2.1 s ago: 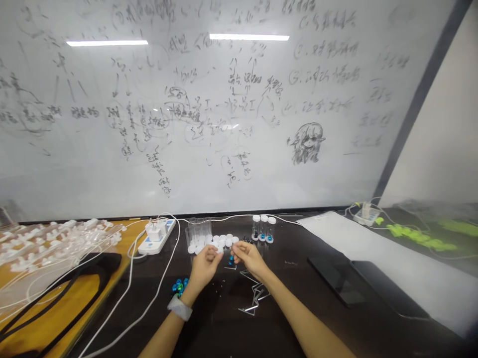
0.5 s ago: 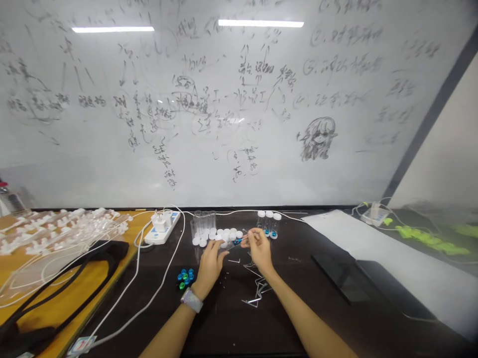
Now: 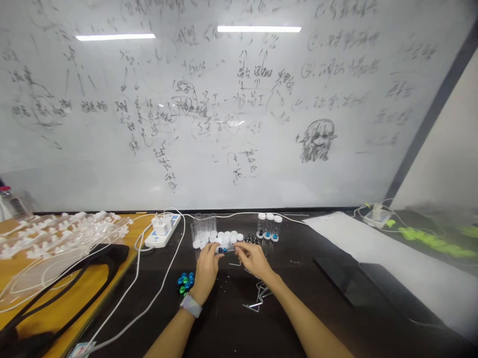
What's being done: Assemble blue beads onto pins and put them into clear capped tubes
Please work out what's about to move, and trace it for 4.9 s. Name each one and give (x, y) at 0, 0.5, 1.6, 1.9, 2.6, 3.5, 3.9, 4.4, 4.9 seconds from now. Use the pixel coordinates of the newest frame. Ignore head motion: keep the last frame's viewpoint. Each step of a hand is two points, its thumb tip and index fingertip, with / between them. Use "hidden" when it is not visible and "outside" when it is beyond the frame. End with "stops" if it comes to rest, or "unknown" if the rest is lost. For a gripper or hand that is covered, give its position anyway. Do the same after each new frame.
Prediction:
clear plastic tube: (221, 250) (222, 251) (219, 253) (222, 251) (231, 256) (224, 254) (225, 253) (228, 256) (228, 256)
blue bead on a pin: (222, 251) (221, 252) (221, 263) (223, 263) (226, 261) hidden hidden hidden hidden
small metal hex key: (235, 265) (235, 265) (232, 266) (237, 244) hidden hidden hidden hidden hidden
left hand: (220, 253)/(223, 245) (223, 254)/(224, 246) (224, 251)/(217, 248) (228, 258)/(222, 251) (233, 263)/(231, 251) (227, 258)/(223, 250) (229, 259)/(225, 250) (232, 263)/(229, 249) (232, 263)/(232, 248)
right hand: (237, 248)/(231, 246) (235, 249)/(229, 247) (240, 265)/(239, 268) (242, 246)/(239, 247) (241, 246)/(235, 246) (230, 255)/(226, 250) (233, 249)/(234, 244) (233, 245)/(229, 235) (231, 247)/(220, 240)

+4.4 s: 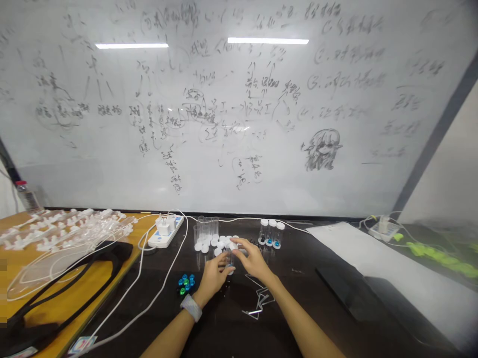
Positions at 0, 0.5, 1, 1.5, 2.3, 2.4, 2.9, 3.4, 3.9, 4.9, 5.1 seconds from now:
clear plastic tube: (229, 260) (229, 260) (230, 262) (231, 259) (288, 241) stops
white tube cap: (232, 246) (227, 246) (228, 245) (257, 238) (292, 230) stops
left hand: (233, 268)/(231, 253) (233, 268)/(233, 252) (233, 267)/(234, 252) (233, 267)/(232, 254) (225, 260)/(229, 257) (225, 260)/(229, 257) (224, 256)/(226, 254) (205, 267)/(206, 265) (199, 284)/(199, 282) (218, 267)/(217, 265) (221, 264)/(219, 264)
right hand: (234, 249)/(230, 239) (232, 250)/(222, 243) (232, 250)/(223, 243) (230, 259)/(232, 245) (285, 238)/(293, 232) (284, 240)/(294, 233) (228, 356)/(232, 339) (228, 309)/(230, 303) (232, 308)/(232, 296) (221, 302)/(229, 275) (224, 284)/(231, 268)

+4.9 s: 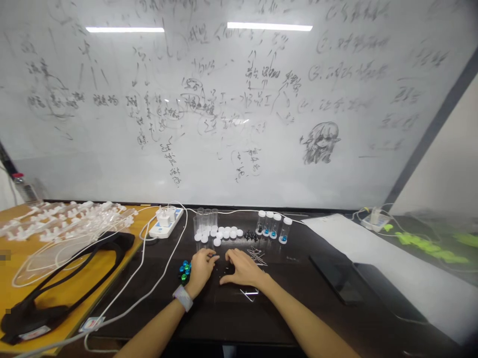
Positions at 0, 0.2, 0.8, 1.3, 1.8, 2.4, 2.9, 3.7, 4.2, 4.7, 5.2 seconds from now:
blue bead: hidden hidden (221, 255) (224, 247) (225, 243) (227, 248) (229, 250) (229, 251) (230, 251) (224, 244) (225, 245)
thin metal pin: hidden hidden hidden (241, 265) (236, 264) (233, 240) (230, 244) (230, 245) (230, 247) (223, 240) (225, 241)
left hand: (217, 256)/(216, 254) (220, 254)/(218, 253) (225, 258)/(224, 253) (228, 250)/(227, 244) (230, 245)/(228, 241) (231, 252)/(229, 244) (233, 254)/(233, 247) (233, 256)/(232, 248) (232, 255)/(231, 250) (228, 249)/(225, 242) (229, 250)/(226, 242)
right hand: (220, 288)/(227, 263) (223, 272)/(229, 256) (249, 266)/(248, 262) (250, 269)/(250, 274) (241, 265)/(237, 263) (235, 235)/(234, 235) (233, 239)/(231, 239) (233, 240)/(230, 235) (231, 240)/(230, 231) (232, 280)/(229, 278) (229, 260)/(229, 264)

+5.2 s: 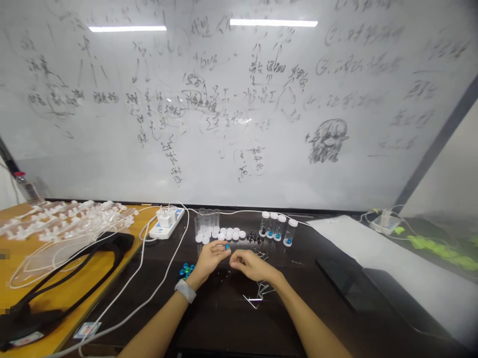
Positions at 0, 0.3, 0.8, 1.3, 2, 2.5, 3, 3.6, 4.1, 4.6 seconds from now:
right hand: (231, 263)/(231, 267) (233, 247)/(232, 250) (234, 248)/(232, 254) (234, 249)/(231, 253) (233, 248)/(232, 252) (233, 250)/(231, 255) (232, 249)/(231, 248) stops

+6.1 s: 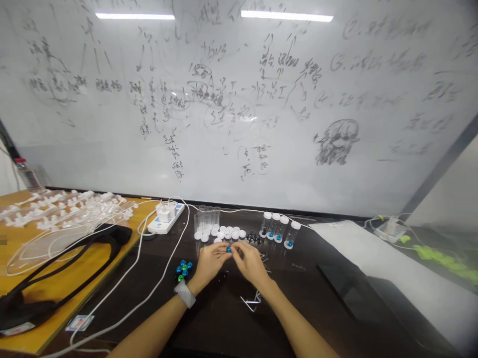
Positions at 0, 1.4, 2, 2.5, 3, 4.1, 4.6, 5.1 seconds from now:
small metal hex key: hidden (246, 303) (246, 303) (245, 301) (233, 258) hidden hidden hidden
right hand: (234, 248)/(231, 251) (237, 243)/(234, 245) (248, 267)/(248, 267) (248, 307)/(245, 299) (237, 261)/(235, 262) (235, 249)/(235, 253) stops

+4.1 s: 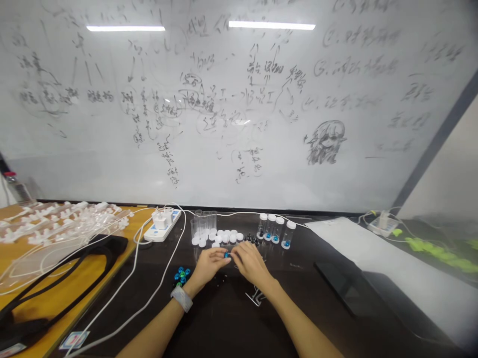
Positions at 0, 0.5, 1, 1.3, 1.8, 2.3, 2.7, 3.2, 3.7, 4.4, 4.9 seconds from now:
blue bead: (226, 256) (226, 254) (226, 254) (226, 255) (226, 256) (226, 256) (225, 255) (225, 254) (225, 255) (220, 251) (218, 249)
small metal hex key: hidden hidden hidden hidden hidden hidden hidden (230, 254) (230, 256) (227, 252) (232, 266)
left hand: (231, 260)/(228, 252) (231, 260)/(227, 252) (231, 260)/(227, 252) (232, 260)/(227, 253) (231, 261)/(227, 253) (231, 261)/(227, 253) (230, 259)/(227, 252) (230, 258)/(226, 251) (229, 258)/(226, 251) (225, 254)/(222, 249) (224, 251)/(219, 248)
right hand: (233, 253)/(233, 257) (234, 254)/(229, 255) (233, 255)/(229, 256) (233, 254)/(232, 257) (232, 255)/(231, 257) (232, 255)/(232, 257) (232, 253)/(233, 257) (231, 249)/(233, 258) (231, 250)/(234, 264) (231, 250)/(231, 265) (245, 246)/(245, 256)

